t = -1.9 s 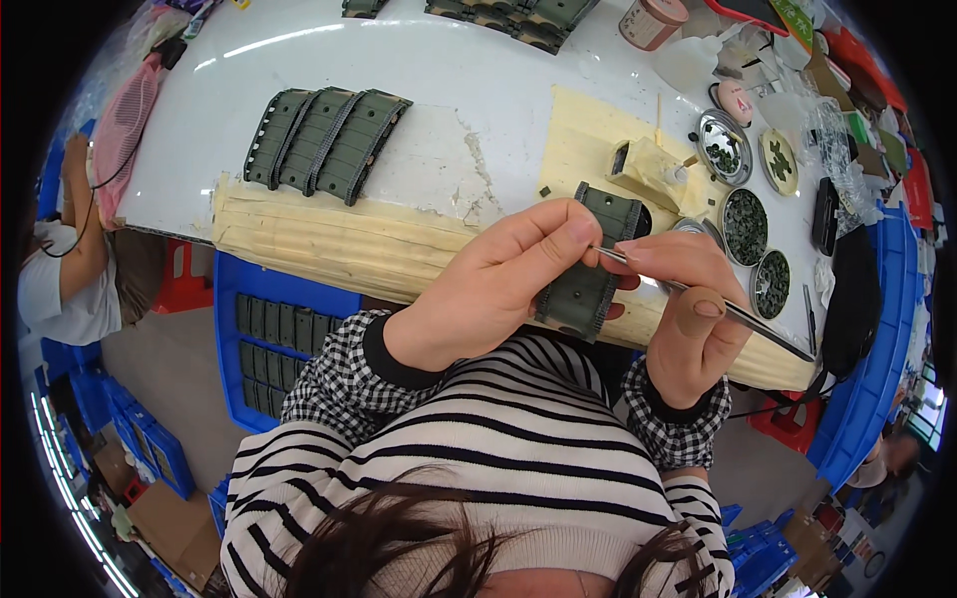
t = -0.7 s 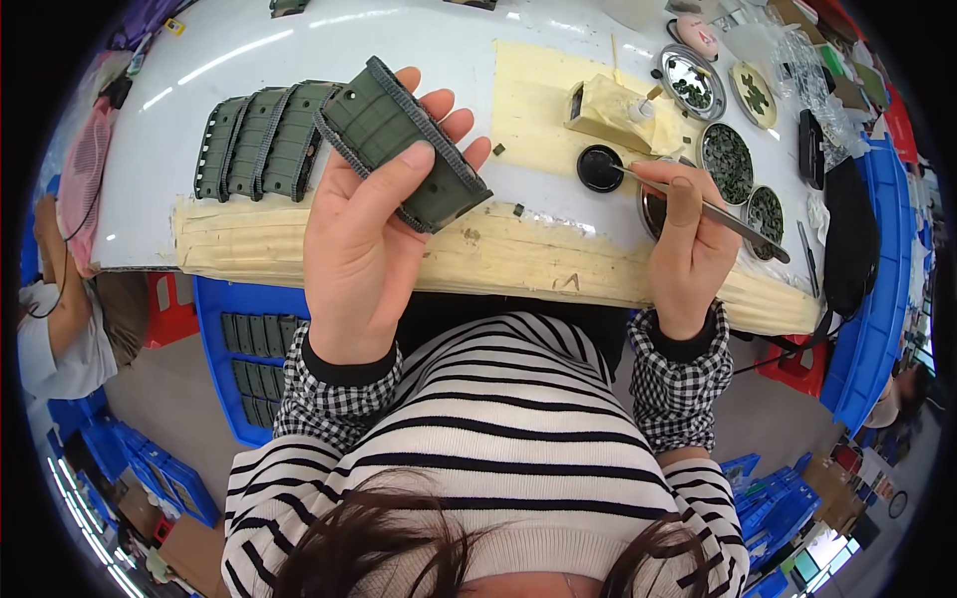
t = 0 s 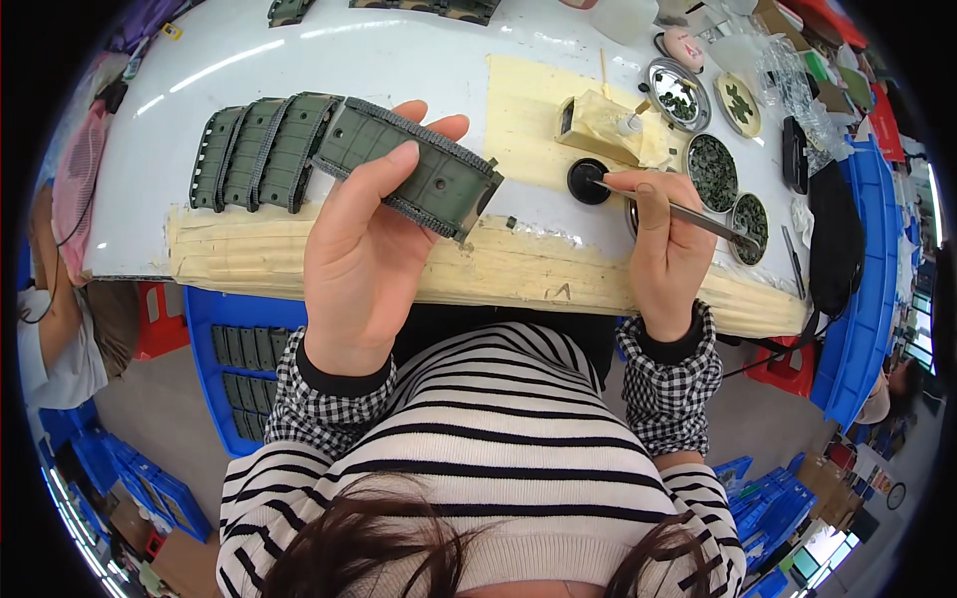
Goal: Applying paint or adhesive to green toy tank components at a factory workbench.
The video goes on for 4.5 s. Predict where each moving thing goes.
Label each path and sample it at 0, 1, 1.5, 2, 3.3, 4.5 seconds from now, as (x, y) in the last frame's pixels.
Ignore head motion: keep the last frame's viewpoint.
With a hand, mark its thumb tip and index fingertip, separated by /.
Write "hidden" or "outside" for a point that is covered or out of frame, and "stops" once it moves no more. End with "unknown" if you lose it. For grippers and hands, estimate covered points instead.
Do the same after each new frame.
green toy tank hull: (407, 167) (429, 147) (460, 118) (470, 110) (488, 88) (482, 86)
metal tweezers: (680, 212) (676, 217) (680, 253) (703, 210) (694, 193) (705, 186)
left hand: (396, 152)/(417, 108) (406, 128)/(448, 106) (437, 100)/(474, 77) (459, 89)/(483, 65) (481, 71)/(512, 60) (494, 71)/(522, 56)
right hand: (635, 183)/(619, 183) (641, 187)/(622, 189) (702, 250)/(588, 195) (698, 194)/(593, 162) (714, 186)/(605, 144) (663, 144)/(611, 141)

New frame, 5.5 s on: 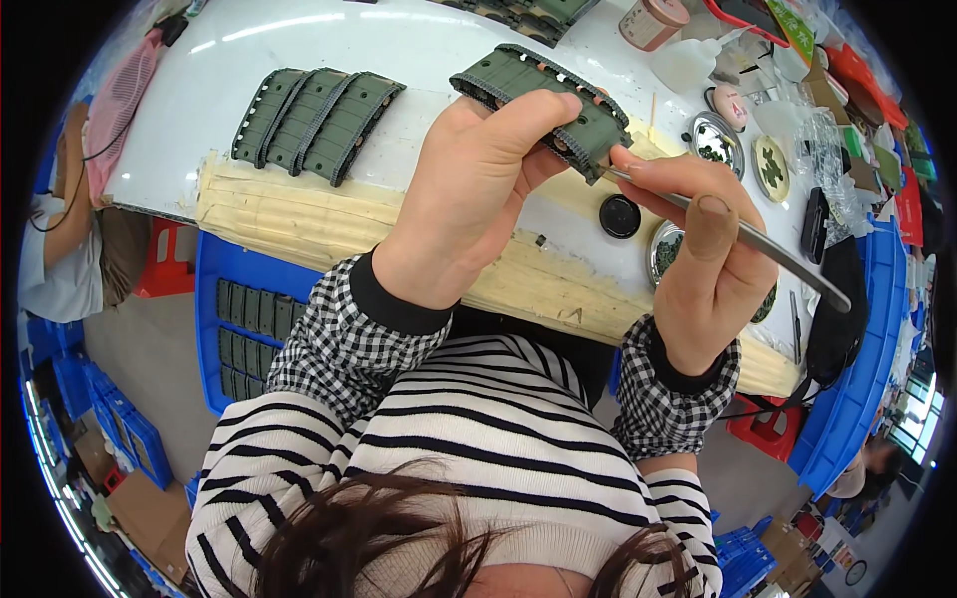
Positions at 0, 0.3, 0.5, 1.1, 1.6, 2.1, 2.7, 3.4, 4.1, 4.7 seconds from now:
green toy tank hull: (544, 106) (546, 109) (546, 109) (549, 111) (547, 113) (560, 116) (565, 115) (570, 119) (557, 99) (568, 113)
metal tweezers: (730, 227) (723, 238) (722, 240) (720, 236) (717, 241) (700, 292) (698, 308) (709, 296) (758, 350) (742, 335)
left hand: (559, 98)/(586, 93) (556, 96)/(582, 100) (555, 95)/(582, 100) (553, 92)/(583, 100) (551, 95)/(579, 102) (564, 96)/(590, 76) (572, 97)/(593, 65) (575, 102)/(596, 71) (470, 61)/(573, 112) (483, 79)/(587, 109)
right hand: (683, 183)/(648, 171) (678, 192)/(644, 173) (681, 193)/(645, 171) (707, 198)/(645, 169) (680, 198)/(636, 176) (634, 276)/(631, 209) (615, 295)/(629, 221) (714, 338)/(665, 220) (772, 428)/(790, 287) (749, 369)/(731, 236)

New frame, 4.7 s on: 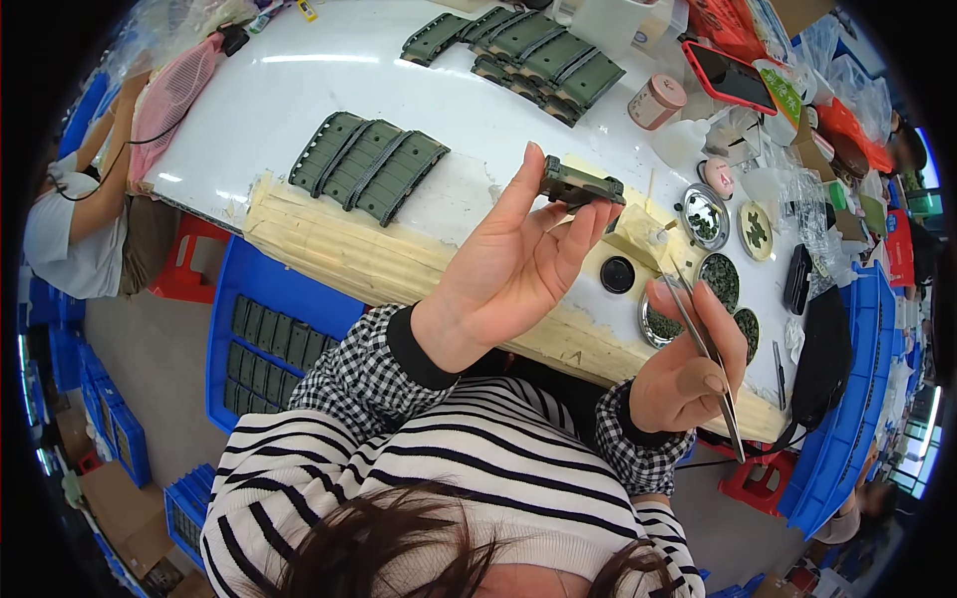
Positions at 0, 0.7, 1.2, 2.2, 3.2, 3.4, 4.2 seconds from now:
green toy tank hull: (580, 187) (564, 227) (564, 225) (577, 192) (584, 262) (591, 288) (472, 173)
metal tweezers: (707, 356) (682, 352) (679, 352) (739, 350) (679, 342) (700, 350) (688, 340)
left hand: (518, 154)/(595, 183) (548, 218)/(560, 148) (549, 216)/(558, 150) (502, 157)/(581, 171) (575, 258)/(573, 202) (566, 309)/(589, 241) (478, 209)/(438, 174)
right hand: (712, 380)/(700, 282) (648, 329)/(645, 289) (638, 326)/(639, 287) (750, 395)/(742, 296) (576, 319)/(672, 300) (610, 340)/(694, 315) (652, 327)/(687, 316)

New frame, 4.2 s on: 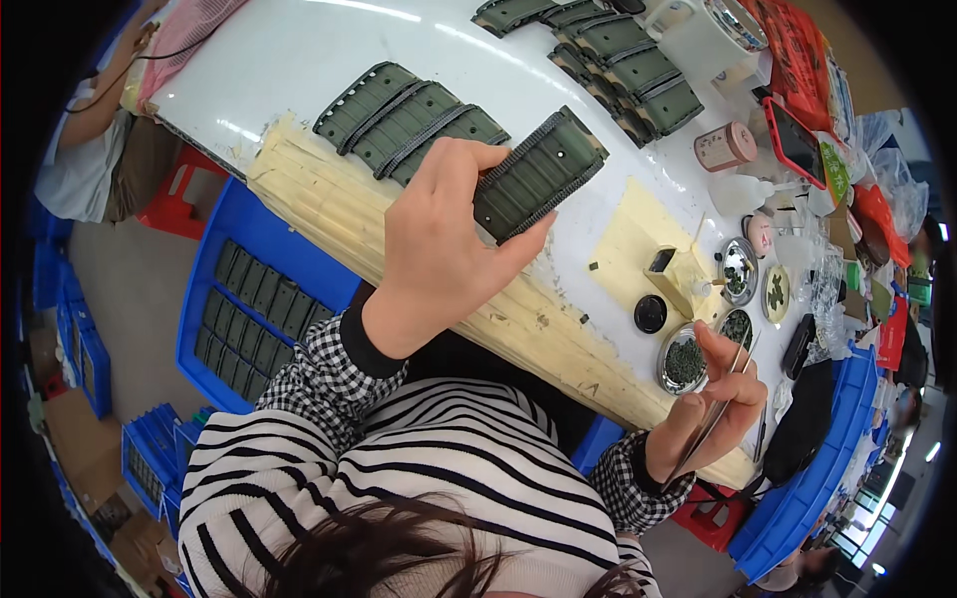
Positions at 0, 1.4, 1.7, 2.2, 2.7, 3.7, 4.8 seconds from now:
green toy tank hull: (540, 175) (567, 238) (608, 321) (569, 316) (466, 209) (621, 331) (625, 335)
metal tweezers: (715, 407) (730, 409) (757, 417) (739, 347) (748, 360) (758, 415) (702, 415)
left hand: (534, 215)/(503, 166) (553, 277)/(546, 162) (594, 388)/(609, 272) (573, 316)/(586, 263) (441, 185)/(479, 169) (629, 344)/(646, 317) (631, 348)/(657, 282)
right hand: (689, 390)/(715, 380) (740, 480)/(740, 373) (767, 378)/(757, 367) (733, 334)/(741, 326) (739, 337)/(748, 331) (735, 369)/(745, 354) (671, 358)/(696, 348)

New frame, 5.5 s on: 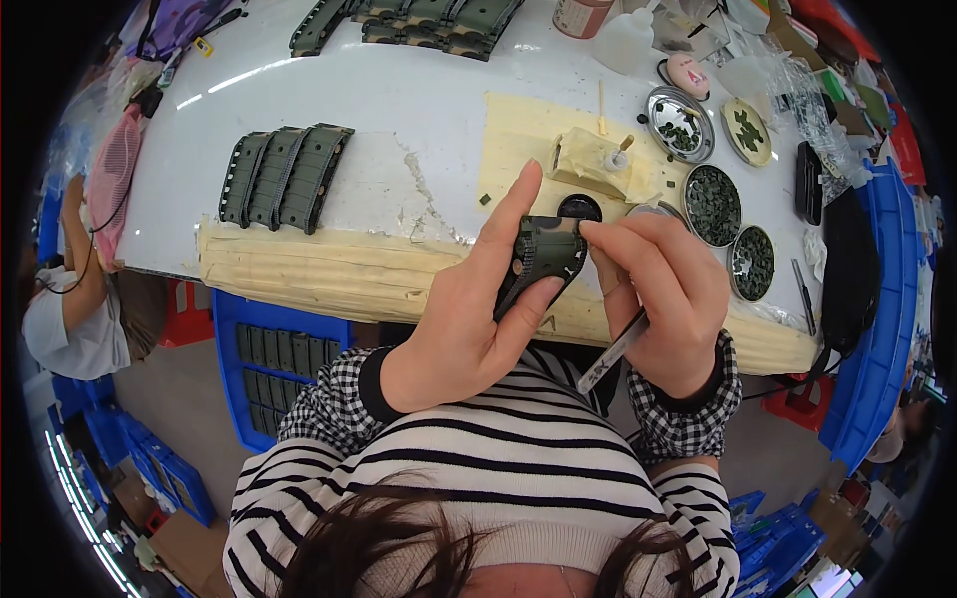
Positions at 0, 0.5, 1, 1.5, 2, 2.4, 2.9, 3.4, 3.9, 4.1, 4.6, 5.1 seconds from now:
green toy tank hull: (541, 262) (541, 274) (543, 285) (512, 278) (513, 272) (516, 279) (512, 279) (532, 291) (542, 293) (542, 300) (529, 282) (507, 282)
metal tweezers: (619, 347) (641, 351) (782, 310) (767, 271) (752, 328) (600, 367) (552, 393) (598, 368) (616, 378) (612, 383) (725, 270) (724, 278)
tiny green plastic part: hidden hidden hidden hidden (723, 272) (536, 294) (545, 277) (554, 258) (555, 261) (553, 266) hidden hidden
left hand: (545, 285)/(526, 171) (543, 290)/(523, 180) (557, 293)/(545, 188) (529, 282)/(516, 187) (536, 289)/(552, 269) (526, 290)/(530, 306) (516, 277)/(526, 299) (538, 315)/(544, 200) (537, 315)/(557, 208) (537, 320)/(558, 216) (535, 290)/(541, 195) (489, 224)/(553, 211)
right hand: (605, 263)/(604, 226) (599, 267)/(609, 240) (746, 267)/(758, 261) (758, 272)/(756, 258) (727, 279)/(741, 273) (553, 309)/(563, 291) (557, 311)/(554, 287) (580, 286)/(582, 254) (581, 289)/(580, 257) (579, 293)/(576, 264) (666, 210)/(677, 183) (657, 156)/(661, 140)

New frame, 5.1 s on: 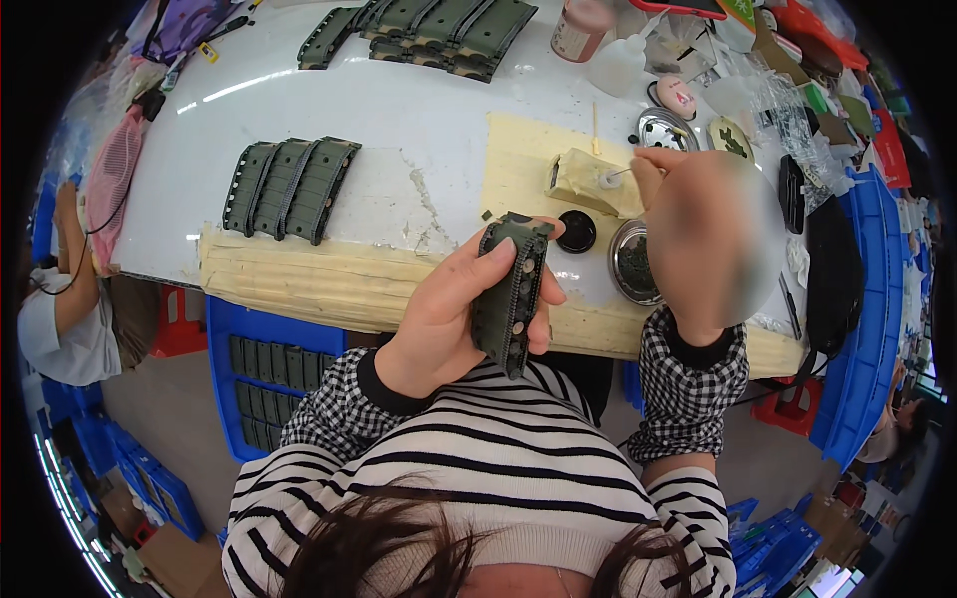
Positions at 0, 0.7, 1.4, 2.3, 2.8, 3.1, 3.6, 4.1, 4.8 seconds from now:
metal tweezers: (711, 285) (710, 297) (688, 229) (687, 352) (669, 320) (661, 313) (726, 257) (666, 230) (667, 263)
thin glue needle applicator: (628, 169) (615, 233) (637, 171) (626, 171) (626, 171) (626, 171) (626, 171) (622, 172) (578, 261)
right hand: (648, 175)/(652, 160) (642, 227)/(622, 211) (652, 175)/(657, 163) (709, 371)/(622, 273) (605, 319)/(612, 283) (601, 308)/(601, 284) (700, 250)/(684, 236) (635, 183)/(642, 166) (610, 234)/(609, 230)

